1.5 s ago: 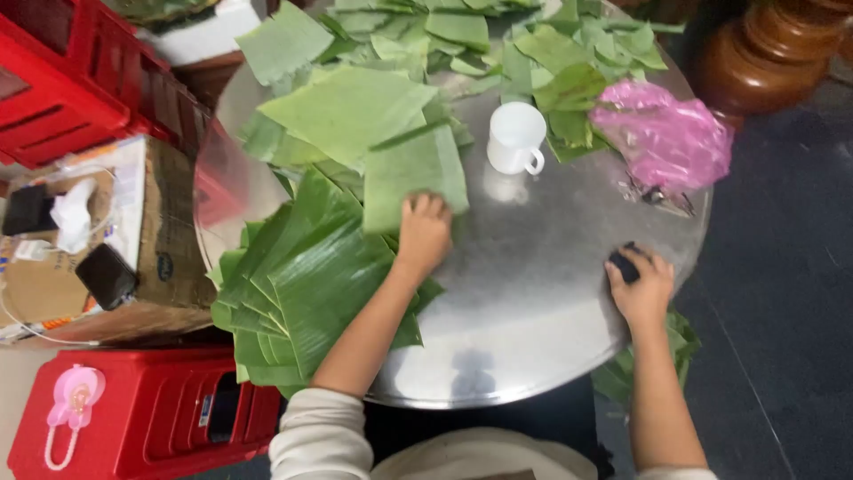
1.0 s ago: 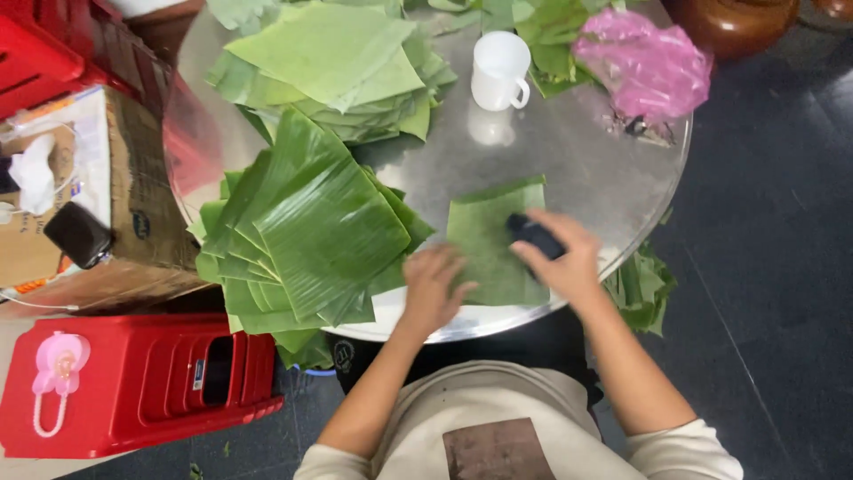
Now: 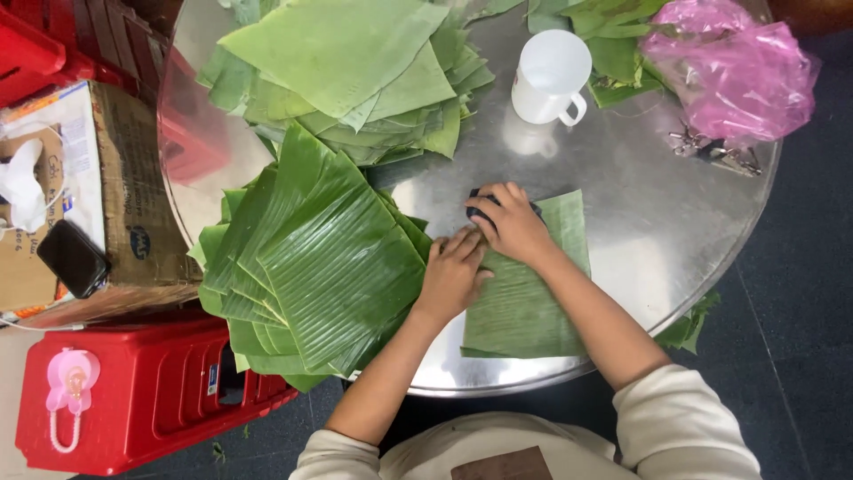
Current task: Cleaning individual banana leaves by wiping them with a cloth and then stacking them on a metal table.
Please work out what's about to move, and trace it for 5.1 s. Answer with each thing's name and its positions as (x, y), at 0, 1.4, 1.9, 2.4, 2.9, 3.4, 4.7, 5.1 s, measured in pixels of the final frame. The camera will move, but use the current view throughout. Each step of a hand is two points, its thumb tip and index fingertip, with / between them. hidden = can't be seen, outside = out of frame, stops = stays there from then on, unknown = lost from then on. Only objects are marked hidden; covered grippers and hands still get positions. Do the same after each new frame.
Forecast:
dark wiping cloth: (496, 211) (519, 215) (510, 239) (524, 242) (524, 232) (523, 232) (524, 313) (519, 350)
small banana leaf piece: (528, 280) (546, 266) (547, 263) (549, 268) (548, 265) (550, 268) (549, 260) (549, 267)
left hand: (493, 277)/(488, 246) (461, 265)/(479, 203) (460, 259)/(475, 200) (493, 296)/(484, 227) (496, 293)/(482, 230) (497, 296)/(482, 231) (472, 268)/(480, 232) (486, 276)/(483, 238)
right hand: (474, 216)/(467, 204) (508, 214)/(509, 202) (486, 248)/(482, 233) (506, 241)/(509, 225) (511, 237)/(512, 218) (500, 246)/(496, 228) (495, 330)/(487, 314) (505, 372)/(498, 367)

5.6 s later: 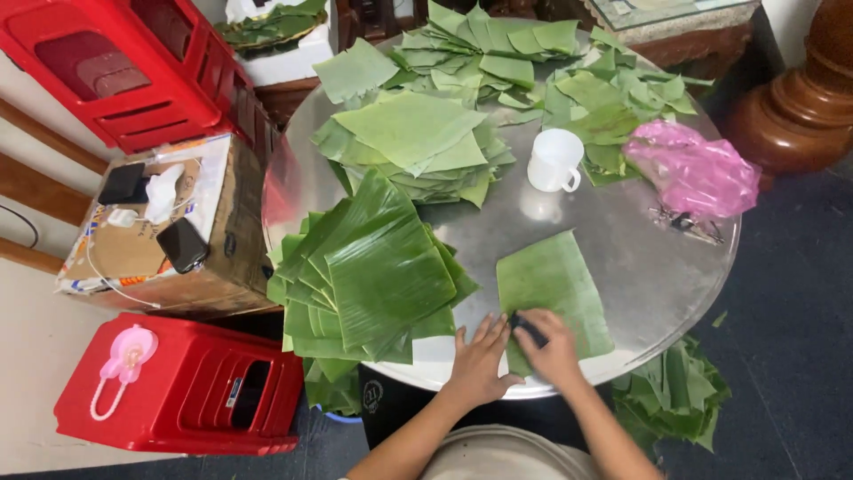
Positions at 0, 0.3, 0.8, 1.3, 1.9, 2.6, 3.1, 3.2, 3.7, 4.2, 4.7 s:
dark wiping cloth: (529, 329) (551, 318) (547, 313) (525, 294) (555, 251) (570, 296) (579, 232) (595, 250) (729, 375) (521, 305) (526, 278)
small banana leaf piece: (552, 300) (554, 304) (553, 302) (552, 301) (547, 301) (550, 302) (545, 298) (551, 296) (576, 298) (517, 320) (518, 321)
left hand: (523, 379)/(507, 326) (526, 383)/(508, 327) (522, 378)/(501, 311) (524, 377)/(501, 308) (522, 377)/(506, 316) (524, 375)/(505, 315) (520, 378)/(523, 348) (516, 368)/(523, 353) (514, 281)/(538, 280) (458, 278)/(459, 270) (448, 291)/(459, 280)
right hand: (518, 330)/(518, 314) (547, 327)/(546, 315) (540, 322)/(524, 316) (512, 308)/(507, 296) (542, 251)/(540, 242) (557, 294)/(553, 282) (574, 228)/(578, 221) (596, 225)/(594, 219) (756, 374)/(760, 339) (516, 293)/(527, 268) (524, 286)/(516, 268)

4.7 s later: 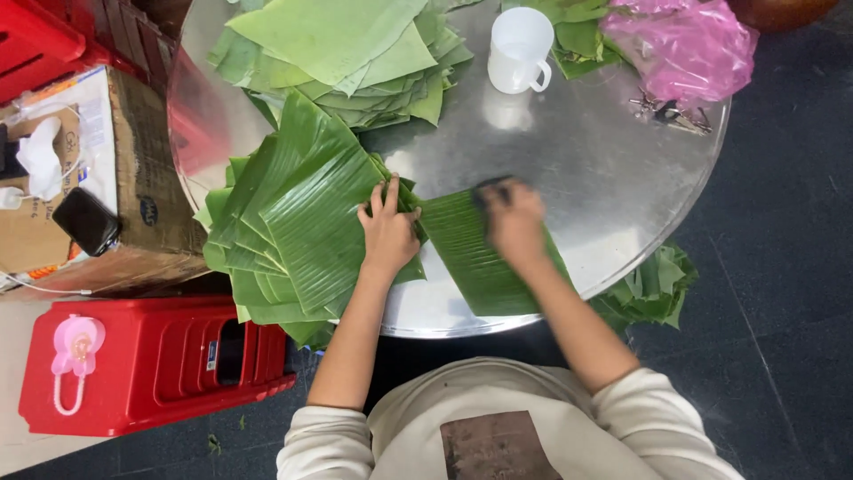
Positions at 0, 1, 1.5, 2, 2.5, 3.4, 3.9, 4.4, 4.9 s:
dark wiping cloth: (496, 200) (502, 278) (597, 287) (549, 245) (547, 243) (473, 253) (465, 240) (513, 177) (455, 214)
small banana leaf piece: (490, 251) (504, 247) (476, 222) (331, 193) (310, 200) stops
large banana leaf piece: (328, 27) (328, 27) (328, 27) (328, 27) (340, 22) (526, 251) (513, 226) (504, 213) (510, 218)
left hand: (410, 228)/(421, 214) (446, 219)/(444, 211) (407, 203)/(403, 194) (331, 113)/(321, 98) (354, 85)/(356, 92) (462, 297)/(447, 267) (471, 287)/(448, 257) (470, 278)/(449, 254) (467, 271)/(451, 245)
right hand: (493, 210)/(484, 190) (504, 282)/(490, 271) (619, 292)/(602, 279) (556, 241)/(545, 227) (554, 243)/(546, 223) (480, 267)/(466, 253) (457, 226)/(464, 221) (507, 161)/(514, 167) (450, 205)/(452, 202)

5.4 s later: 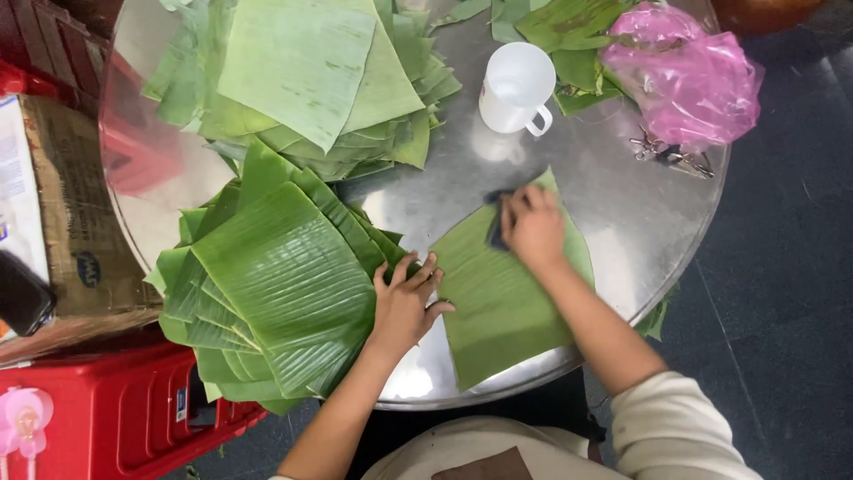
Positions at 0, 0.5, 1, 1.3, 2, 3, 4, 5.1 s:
dark wiping cloth: (505, 217) (461, 252) (538, 264) (515, 309) (559, 274) (503, 302) (469, 293) (503, 358)
large banana leaf piece: (509, 283) (521, 294) (509, 300) (527, 322) (527, 322) (527, 322) (520, 290) (518, 302)
left hand: (455, 308)/(439, 273) (454, 313)/(439, 280) (456, 311)/(440, 276) (500, 364)/(489, 298) (448, 270)/(452, 270) (459, 340)/(463, 336) (436, 289)/(428, 290) (467, 384)/(441, 317)
right hand: (506, 207)/(510, 203) (463, 251)/(462, 240) (556, 219)/(551, 222) (528, 257)/(516, 246) (677, 213)/(658, 198) (506, 342)/(510, 336) (432, 292)/(440, 271) (470, 329)/(471, 318)

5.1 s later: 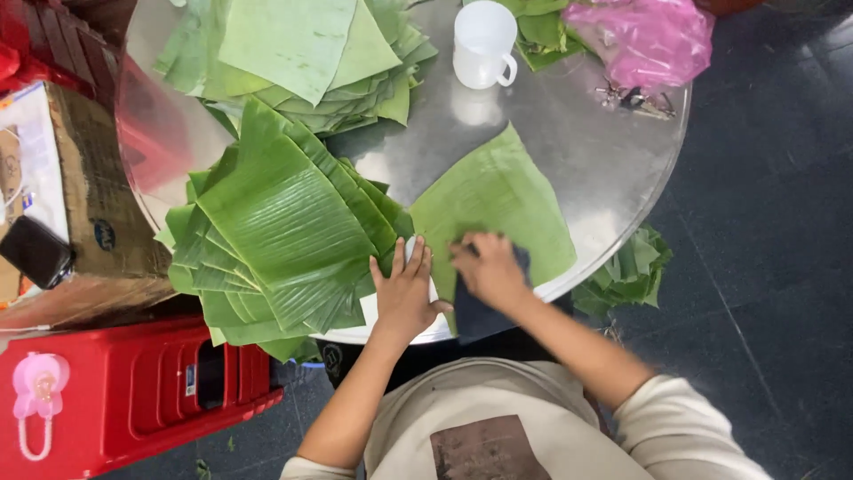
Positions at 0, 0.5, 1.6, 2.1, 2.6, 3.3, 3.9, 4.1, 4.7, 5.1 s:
dark wiping cloth: (489, 289) (553, 209) (502, 244) (467, 214) (613, 189) (667, 244) (519, 153) (457, 216) (489, 257) (637, 211)
left hand: (454, 309)/(427, 251) (469, 330)/(441, 273) (468, 333)/(439, 274) (464, 330)/(440, 273) (444, 320)/(451, 320) (398, 195)/(402, 194) (392, 213)/(392, 204) (402, 213)/(394, 203) (411, 217)/(397, 180) (397, 195)/(395, 185)
right hand: (456, 263)/(458, 255) (526, 204)/(558, 167) (471, 241)/(477, 232) (438, 209)/(434, 206) (616, 164)/(621, 149) (679, 230)/(690, 208) (494, 138)/(499, 126) (424, 208)/(432, 202) (472, 262)/(473, 254) (634, 204)/(647, 186)

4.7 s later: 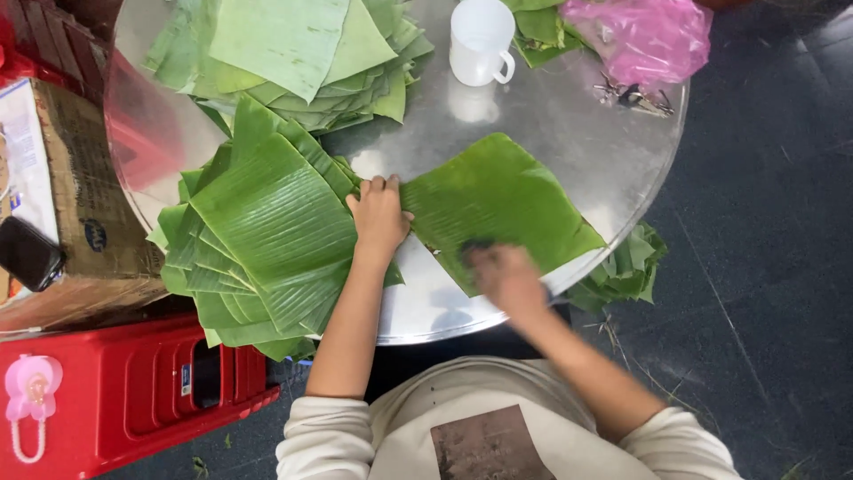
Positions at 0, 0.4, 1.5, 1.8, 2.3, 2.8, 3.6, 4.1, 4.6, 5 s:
dark wiping cloth: (486, 260) (633, 214) (545, 211) (574, 227) (466, 251) (455, 155) (448, 206) (495, 182) (491, 306) (485, 222)
large banana leaf piece: (498, 216) (497, 223) (284, 216) stops
pale square banana leaf piece: (280, 35) (280, 35) (333, 73) (476, 232) (499, 250) (498, 253) (496, 250) (482, 251) stops
left hand: (409, 219)/(394, 181) (395, 199)/(393, 188) (365, 139)/(368, 133) (517, 303)/(519, 296) (467, 308)/(416, 236) (471, 309)/(438, 232) (447, 270)/(419, 224) (440, 272)/(416, 225) (446, 274)/(415, 227) (456, 301)/(458, 286)
right hand: (469, 265)/(470, 256) (631, 207)/(644, 190) (532, 201)/(537, 187) (568, 210)/(578, 188) (434, 250)/(431, 233) (431, 147)/(435, 131) (432, 207)/(425, 192) (487, 189)/(480, 164) (473, 325)/(459, 311) (476, 225)/(473, 208)

